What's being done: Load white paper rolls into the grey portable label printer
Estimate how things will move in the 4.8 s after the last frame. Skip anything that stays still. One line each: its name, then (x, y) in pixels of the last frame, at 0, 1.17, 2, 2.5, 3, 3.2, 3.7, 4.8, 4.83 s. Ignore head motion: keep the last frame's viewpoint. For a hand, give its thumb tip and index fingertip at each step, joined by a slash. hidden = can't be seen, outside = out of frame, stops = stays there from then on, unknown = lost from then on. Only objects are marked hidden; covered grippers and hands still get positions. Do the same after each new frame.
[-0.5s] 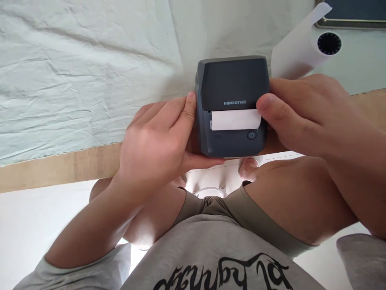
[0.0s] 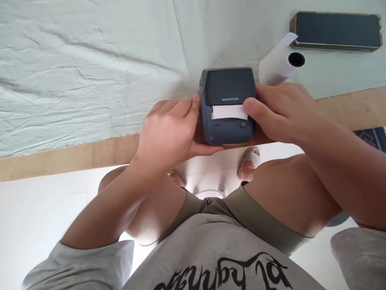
white paper roll with wide black core: (280, 64) (280, 64) (280, 64) (280, 64) (280, 64) (278, 67) (264, 78) stops
white paper roll with narrow core: hidden (227, 101) (305, 65) (360, 40) (332, 50) stops
left hand: (231, 145)/(201, 103) (215, 130)/(201, 93) (216, 124)/(205, 93) (217, 122)/(205, 93) (217, 124)/(206, 93) (217, 123)/(205, 92) (218, 124)/(203, 91) (214, 123)/(202, 92) (214, 123)/(202, 92)
right hand: (233, 99)/(259, 112) (233, 88)/(233, 84) unknown

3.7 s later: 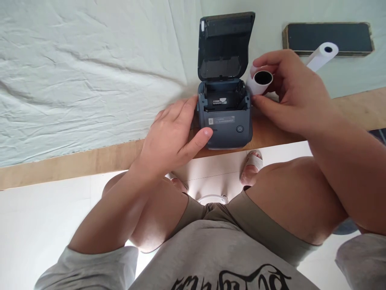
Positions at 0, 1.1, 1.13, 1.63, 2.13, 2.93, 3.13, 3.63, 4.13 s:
white paper roll with wide black core: (259, 83) (261, 84) (261, 84) (229, 79) (218, 96) (227, 110) hidden hidden hidden
left hand: (215, 129)/(201, 98) (212, 128)/(200, 98) (212, 128)/(200, 98) (213, 128)/(201, 98) (212, 126)/(202, 99) (213, 117)/(211, 93) (213, 116)/(210, 96) (218, 133)/(220, 100) (221, 151)/(209, 83)
right hand: (252, 101)/(244, 72) (248, 104)/(241, 76) (249, 103)/(241, 75) (237, 83)/(225, 64) (230, 93)/(228, 101) (245, 88)/(249, 18) (260, 76)/(255, 35) (229, 100)/(224, 79) (258, 93)/(249, 73)

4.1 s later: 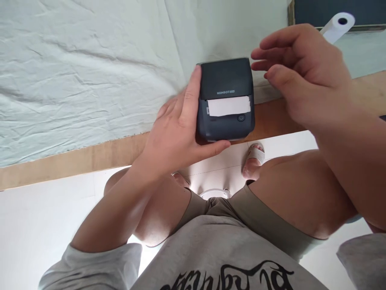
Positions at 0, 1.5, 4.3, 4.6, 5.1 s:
grey portable label printer: (226, 100) (221, 96) (222, 93) (224, 89) (225, 90)
white paper roll with wide black core: hidden hidden (306, 3) (302, 24) (260, 59)
left hand: (221, 143)/(205, 68) (184, 109)/(164, 132) (193, 96)/(181, 127) (203, 84)/(179, 128) (205, 88)/(181, 127)
right hand: (260, 76)/(250, 53) (241, 92)/(240, 62) (283, 15)/(283, 14) (261, 51)/(270, 42) (243, 82)/(249, 50)

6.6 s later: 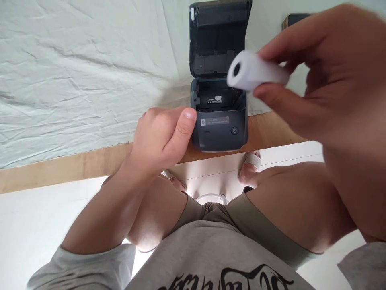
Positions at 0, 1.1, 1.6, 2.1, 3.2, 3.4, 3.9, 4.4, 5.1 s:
white paper roll with narrow core: (256, 72) (213, 109) (220, 111) hidden hidden hidden hidden hidden hidden
left hand: (201, 105)/(180, 138) (205, 114)/(174, 140) (205, 125)/(179, 137) (206, 124)/(178, 138) (202, 99)/(172, 131) (205, 99)/(173, 128) (202, 99)/(177, 127) (198, 108)/(188, 113) (219, 152)/(192, 103)
right hand: (245, 95)/(241, 78) (217, 115)/(227, 123) (239, 73)/(238, 13) (230, 77)/(286, 109) (225, 92)/(270, 120) (230, 93)/(270, 120) (233, 95)/(261, 123) unknown

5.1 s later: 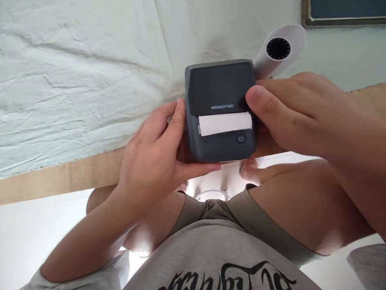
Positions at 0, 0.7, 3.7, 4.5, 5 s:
white paper roll with wide black core: (274, 54) (274, 54) (274, 54) (268, 63) (263, 71)
left hand: (221, 159)/(189, 101) (226, 167)/(198, 105) (228, 161)/(230, 115) (227, 161)/(227, 116) (239, 162)/(215, 92)
right hand: (226, 90)/(260, 122) (249, 110)/(253, 118) unknown

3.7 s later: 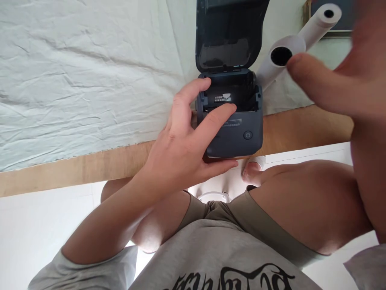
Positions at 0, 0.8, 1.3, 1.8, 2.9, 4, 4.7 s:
grey portable label printer: (230, 111) (230, 112) (231, 112) (226, 87) (230, 113) stops
white paper roll with wide black core: (275, 64) (272, 69) (269, 74) (228, 110) (227, 94) (230, 113) hidden
left hand: (233, 158)/(236, 114) (232, 158)/(234, 115) (244, 158)/(224, 92) (220, 130)/(223, 102) (223, 134)/(211, 86) (217, 134)/(200, 78) (229, 158)/(219, 92)

